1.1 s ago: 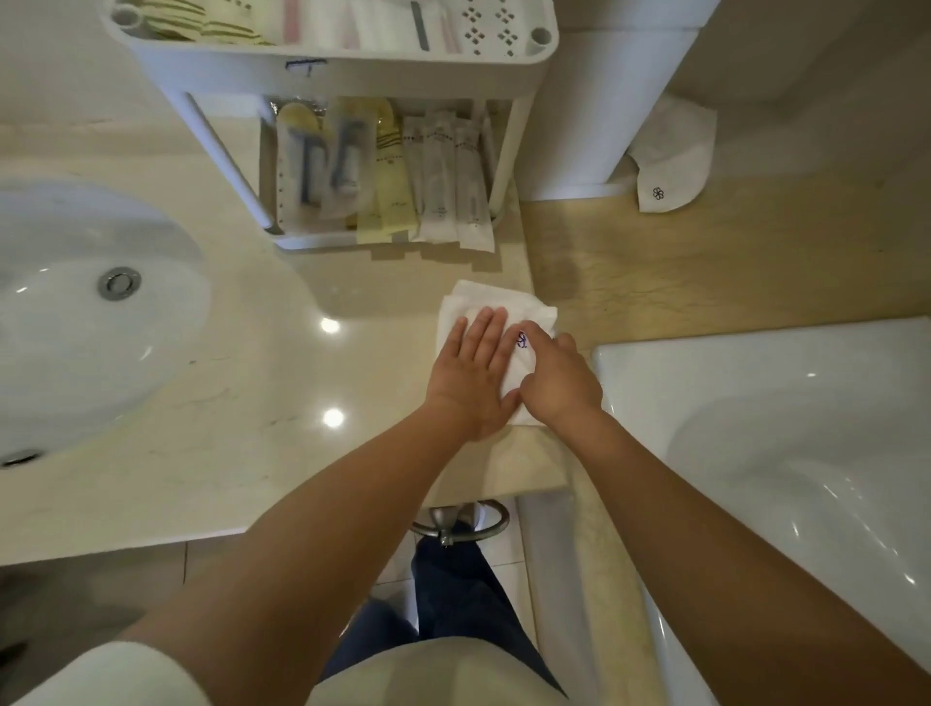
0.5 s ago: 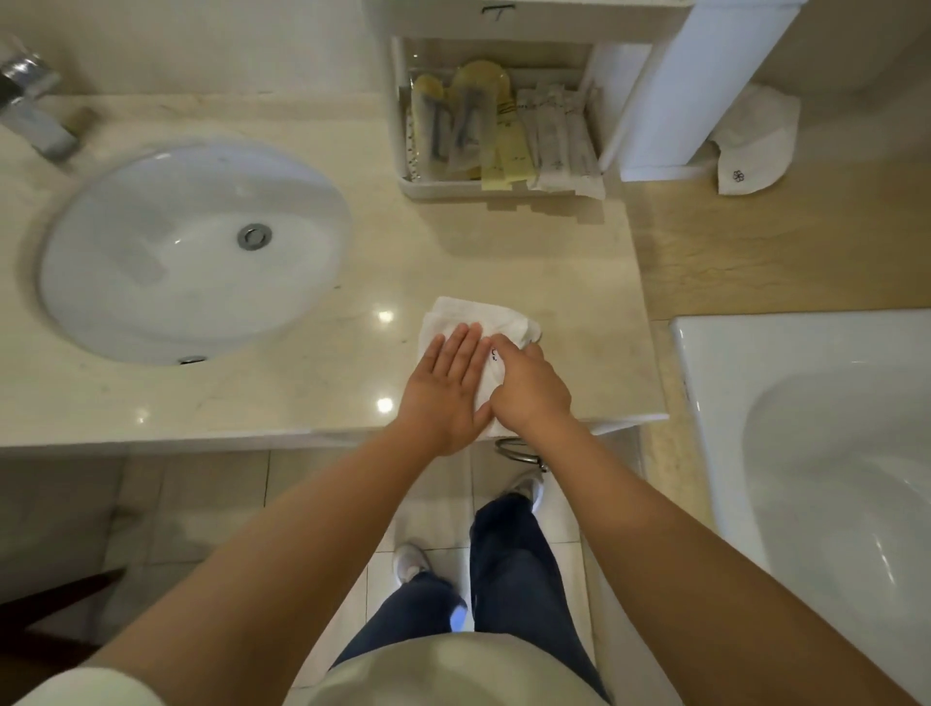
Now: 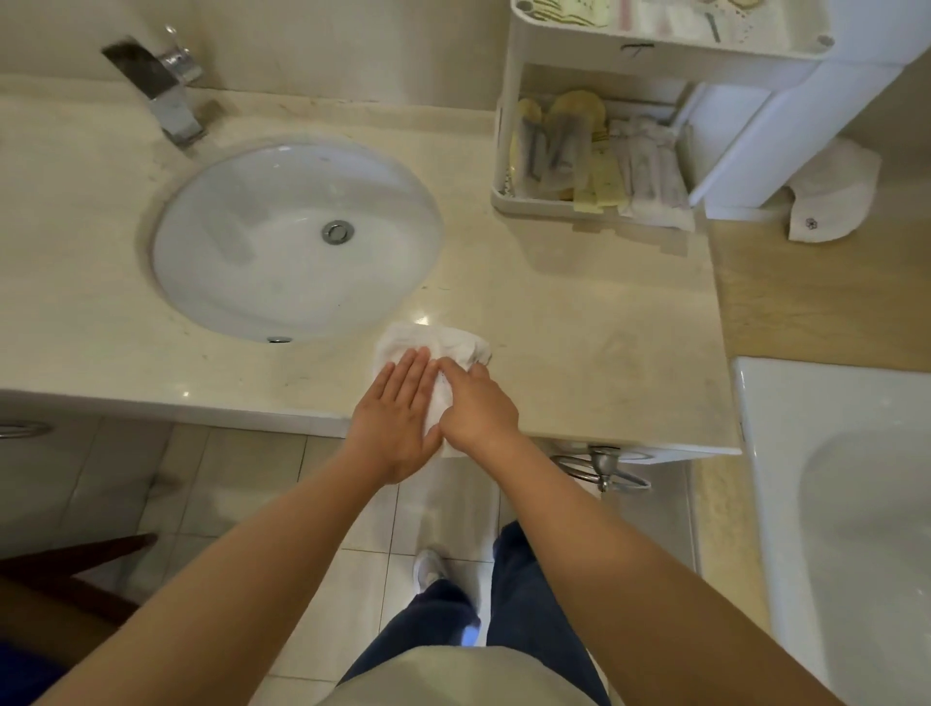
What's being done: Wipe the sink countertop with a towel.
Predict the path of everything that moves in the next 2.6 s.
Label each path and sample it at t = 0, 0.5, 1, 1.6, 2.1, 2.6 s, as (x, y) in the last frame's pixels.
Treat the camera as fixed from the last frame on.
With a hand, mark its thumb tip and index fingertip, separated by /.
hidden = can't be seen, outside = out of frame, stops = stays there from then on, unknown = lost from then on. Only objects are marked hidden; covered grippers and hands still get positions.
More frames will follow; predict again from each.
folded white towel with blue mark: (431, 387) (432, 388) (589, 379) (724, 399) (733, 351) (656, 348)
left hand: (448, 419)/(431, 355) (465, 417)/(433, 351) (624, 407)/(590, 343) (750, 428)/(731, 367) (710, 315)/(657, 323) (607, 347)/(594, 306)
right hand: (442, 416)/(440, 357) (458, 410)/(448, 355) (615, 407)/(608, 350) (767, 423)/(760, 369) (798, 333)/(772, 284) (704, 367)/(686, 320)

